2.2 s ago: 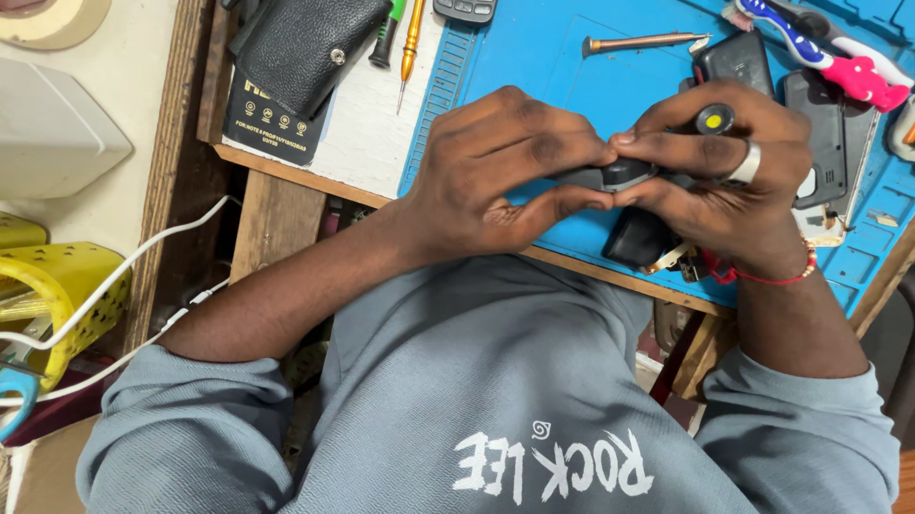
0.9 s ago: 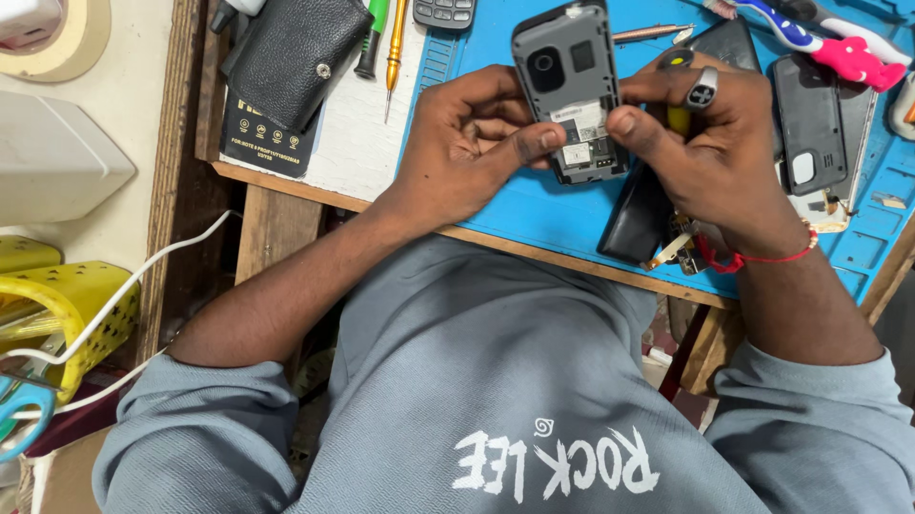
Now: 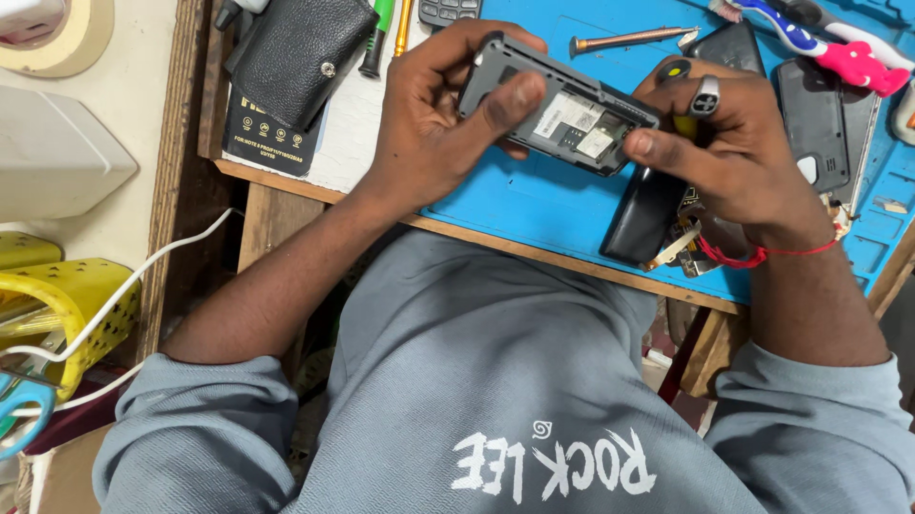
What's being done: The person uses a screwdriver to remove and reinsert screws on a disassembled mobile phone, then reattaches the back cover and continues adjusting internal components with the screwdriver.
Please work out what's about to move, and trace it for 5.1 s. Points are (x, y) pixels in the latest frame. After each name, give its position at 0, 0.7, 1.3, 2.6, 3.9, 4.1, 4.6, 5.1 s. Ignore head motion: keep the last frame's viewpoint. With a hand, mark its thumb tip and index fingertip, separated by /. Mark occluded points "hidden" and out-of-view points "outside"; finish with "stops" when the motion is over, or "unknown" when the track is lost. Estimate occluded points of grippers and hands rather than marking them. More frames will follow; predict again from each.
grey keypad phone without back cover: (560, 106) (565, 117) (580, 159) (600, 173) (576, 110) (577, 108) (560, 82) (549, 76)
yellow and black screwdriver: (683, 120) (703, 111) (719, 128) (703, 232) (684, 129) (684, 133) (684, 141) (657, 142)
left hand: (526, 93)/(536, 47) (521, 128)/(516, 96) (581, 199)/(581, 149) (562, 192)/(564, 194) (565, 163)/(561, 133) (562, 157)/(561, 125) (549, 131)/(545, 112) (558, 157)/(546, 146)
right hand: (629, 143)/(639, 140) (622, 156)/(632, 117) (601, 169)/(618, 136) (607, 204)/(613, 203) (630, 130)/(624, 125) (626, 135)/(624, 121) (622, 151)/(624, 151) (604, 141)/(604, 156)

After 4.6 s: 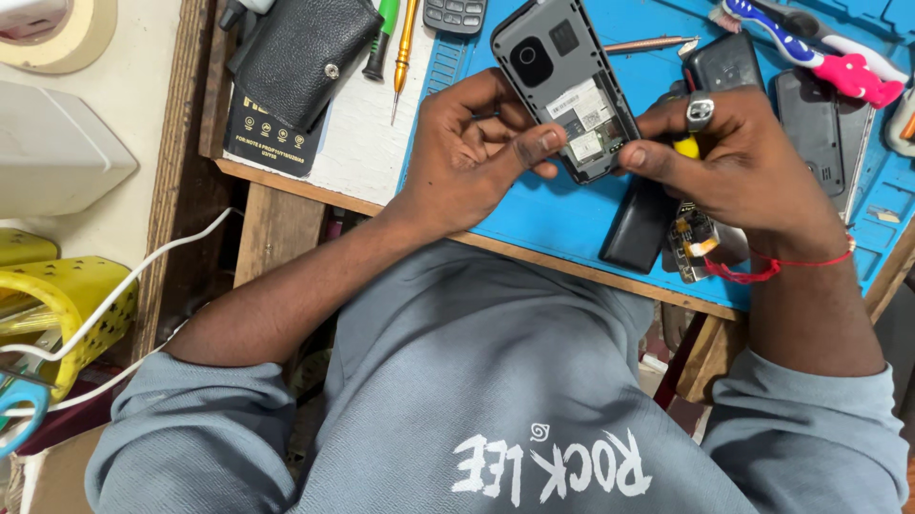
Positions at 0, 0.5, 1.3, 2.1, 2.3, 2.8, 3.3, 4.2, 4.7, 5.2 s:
grey keypad phone without back cover: (566, 86) (555, 79) (600, 104) (605, 100) (599, 108) (599, 133) (603, 131) (615, 171) (597, 181) (596, 191)
yellow and black screwdriver: (686, 146) (659, 146) (686, 133) (687, 133) (686, 134) (689, 128) (686, 123) (700, 144) (715, 123) (721, 138)
left hand: (555, 133)/(551, 114) (564, 159)/(551, 148) (560, 160)/(560, 144) (547, 123)/(567, 125) (547, 119)/(563, 126) (557, 140)/(561, 147) (568, 157)/(571, 131) (570, 187)/(579, 151) (579, 217)/(576, 169) (581, 221)/(579, 175)
right hand: (625, 154)/(627, 154) (608, 145)/(607, 159) (629, 138)/(627, 136) (628, 129)/(630, 127) (633, 143)/(635, 123) (651, 124)/(659, 135) (643, 120)/(660, 139) (611, 219)/(629, 142) (603, 222)/(621, 156) (594, 222)/(619, 165)

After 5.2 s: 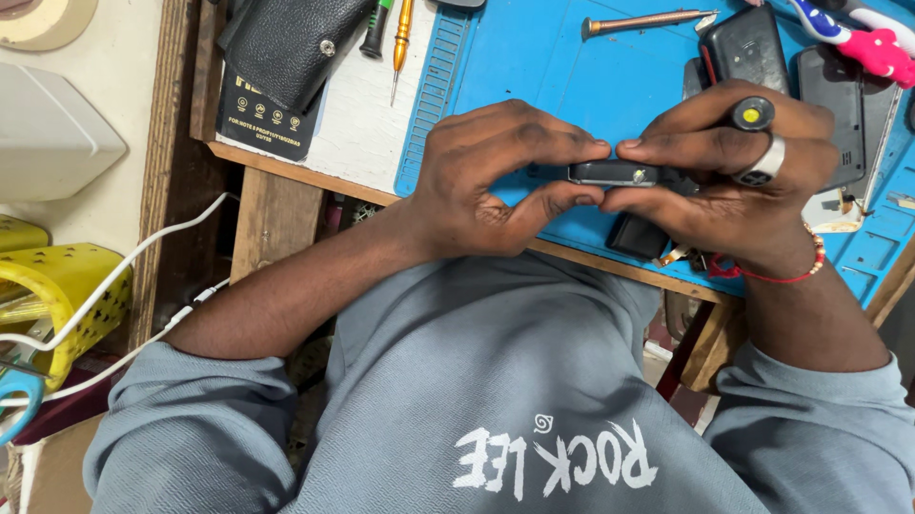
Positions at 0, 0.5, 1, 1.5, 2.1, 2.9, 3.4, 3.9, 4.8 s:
grey keypad phone without back cover: (612, 174) (569, 103) (586, 81) (558, 55) (555, 74) (565, 108) (617, 121) (596, 145) (581, 143)
yellow and black screwdriver: (749, 117) (690, 113) (708, 122) (692, 125) (680, 131) (714, 130) (709, 126) (674, 137) (710, 106)
left hand: (595, 207)/(594, 157) (547, 98)/(539, 55) (573, 137)/(580, 103) (548, 88)/(559, 67) (517, 53)/(539, 46) (546, 99)/(556, 78) (582, 127)/(590, 79) (579, 145)/(575, 101) (581, 165)/(582, 120)
right hand: (609, 208)/(637, 147) (596, 167)/(624, 110) (618, 136)/(636, 116) (606, 147)/(634, 128) (601, 153)/(615, 147) (624, 159)/(635, 99) (630, 116)/(643, 93) (602, 135)/(620, 135) (663, 126)/(663, 72)

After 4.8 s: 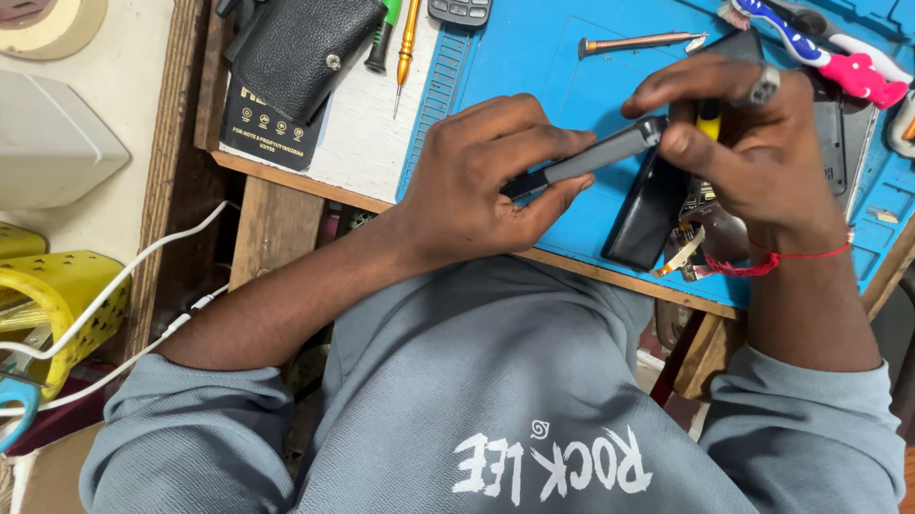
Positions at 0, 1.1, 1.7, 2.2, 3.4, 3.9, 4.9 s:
grey keypad phone without back cover: (583, 160) (621, 178) (621, 202) (598, 167) (571, 129) (550, 141) (561, 139)
yellow and black screwdriver: (706, 128) (843, 123) (845, 130) (738, 147) (738, 64) (777, 80) (733, 101)
left hand: (583, 181)/(585, 139) (601, 230)/(590, 167) (601, 255)/(579, 213) (573, 184)/(551, 151) (551, 108)/(531, 115) (532, 118)/(509, 110) (584, 179)/(598, 161)
right hand: (662, 146)/(662, 95) (706, 187)/(747, 156) (720, 218)/(752, 163) (694, 170)/(723, 125) (716, 85)/(712, 53) (848, 45)/(865, 19) (726, 122)/(844, 55)

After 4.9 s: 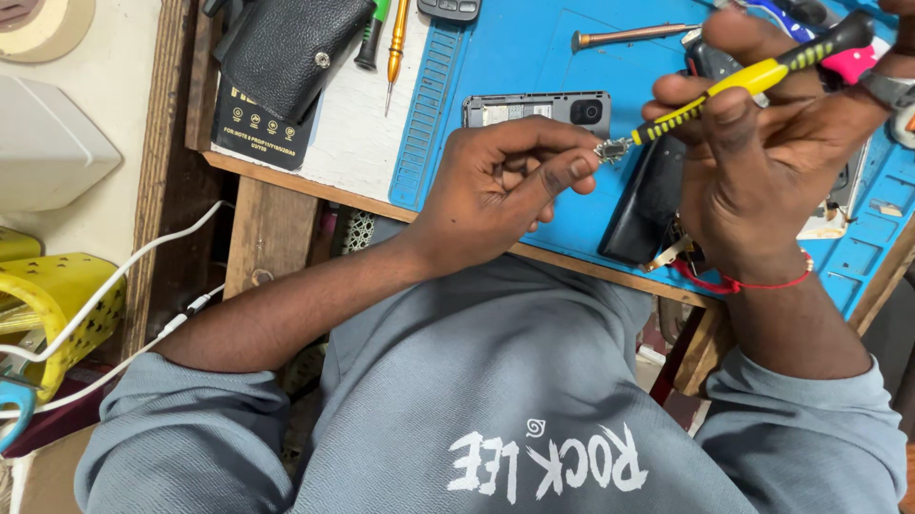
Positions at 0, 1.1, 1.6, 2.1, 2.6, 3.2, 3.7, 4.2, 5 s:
yellow and black screwdriver: (736, 86) (771, 52) (755, 64) (752, 65) (742, 87) (742, 96) (740, 93) (738, 94) (740, 114)
left hand: (580, 169)/(595, 151) (491, 183)/(489, 185) (501, 178)/(499, 175) (522, 185)/(503, 171) (573, 183)/(565, 166) (577, 191)/(587, 197) (573, 200)/(581, 203) stops
right hand: (729, 108)/(853, 34) (784, 61)/(785, 60) (759, 72)/(762, 64) (752, 74)/(800, 32) (735, 102)/(841, 33) (735, 116)/(891, 22) (734, 108)/(890, 20) (726, 110)/(857, 41) (718, 129)/(766, 94)

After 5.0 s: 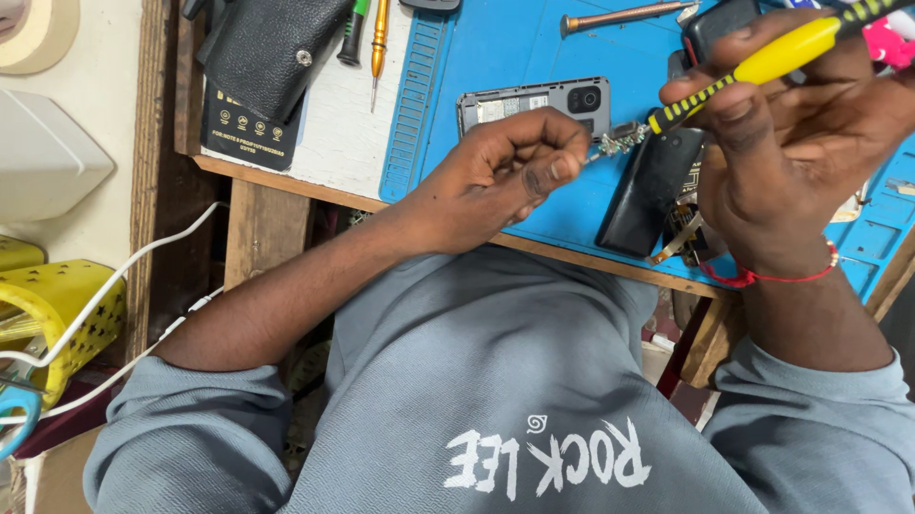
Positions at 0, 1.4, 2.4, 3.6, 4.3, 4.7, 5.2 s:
grey keypad phone without back cover: (533, 103) (521, 136) (524, 140) (527, 145) (531, 150) (530, 148) (538, 146)
yellow and black screwdriver: (755, 69) (698, 33) (668, 44) (648, 66) (632, 90) (633, 80) (685, 58)
left hand: (569, 170)/(583, 171) (543, 183)/(538, 98) (548, 181)/(543, 96) (550, 180)/(545, 103) (549, 181)/(542, 110) (552, 181)/(549, 107) (558, 184)/(552, 108)
right hand: (730, 86)/(785, 43) (663, 66)/(717, 37) (635, 77)/(674, 44) (632, 92)/(688, 38) (619, 114)/(665, 63) (630, 100)/(699, 43) (674, 76)/(724, 35)

